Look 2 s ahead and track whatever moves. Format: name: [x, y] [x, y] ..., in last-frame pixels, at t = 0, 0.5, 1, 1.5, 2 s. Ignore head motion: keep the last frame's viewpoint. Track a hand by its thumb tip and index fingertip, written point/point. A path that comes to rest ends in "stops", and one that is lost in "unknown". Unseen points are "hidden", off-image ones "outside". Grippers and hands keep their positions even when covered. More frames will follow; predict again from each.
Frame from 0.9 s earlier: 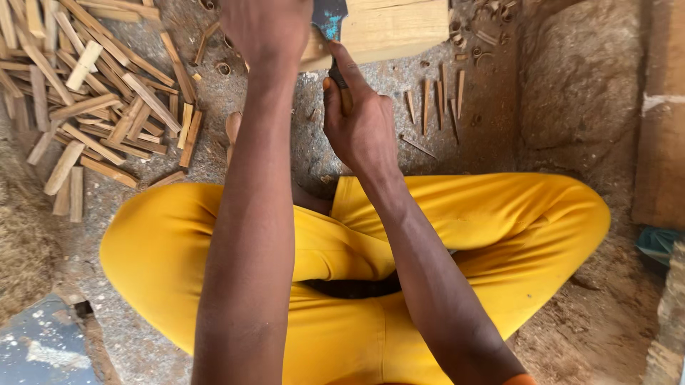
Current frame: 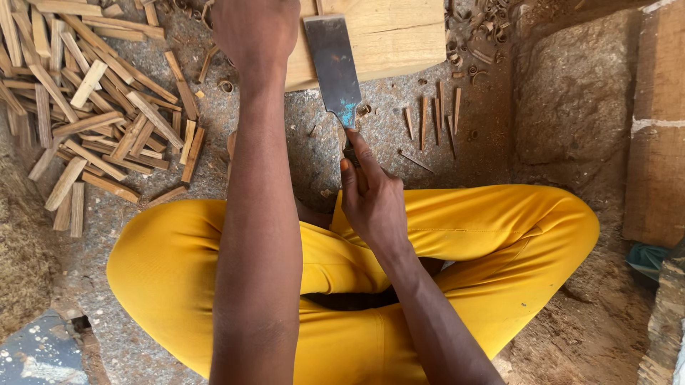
wide flat chisel with wooden handle: [345, 111] [333, 85] [329, 47] [360, 104] [344, 107]
left hand: outside [328, 31]/[298, 13] outside/[289, 7] outside/[276, 2] [328, 40]/[297, 27]
right hand: [345, 164]/[355, 128] [336, 133]/[342, 98] [327, 102]/[332, 67] [362, 156]/[369, 124] [342, 158]/[350, 123]

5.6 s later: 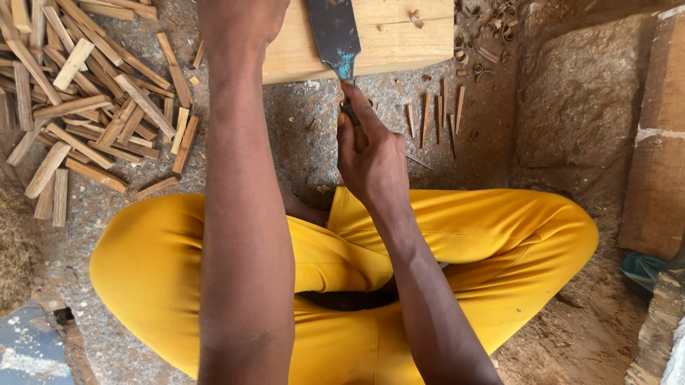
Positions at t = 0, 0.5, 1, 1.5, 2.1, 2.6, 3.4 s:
wide flat chisel with wooden handle: [345, 67] [355, 44] [392, 89] [388, 56] [393, 79] [447, 108] [594, 120]
thin wooden stick: hidden outside hidden hidden hidden hidden [445, 63]
left hand: outside outside outside outside outside outside [464, 71]/[453, 65]
right hand: [345, 116]/[350, 81] [357, 104]/[359, 68] [385, 140]/[397, 112] [386, 107]/[392, 80] [397, 134]/[402, 105] [435, 154]/[443, 129] [553, 162]/[574, 136]

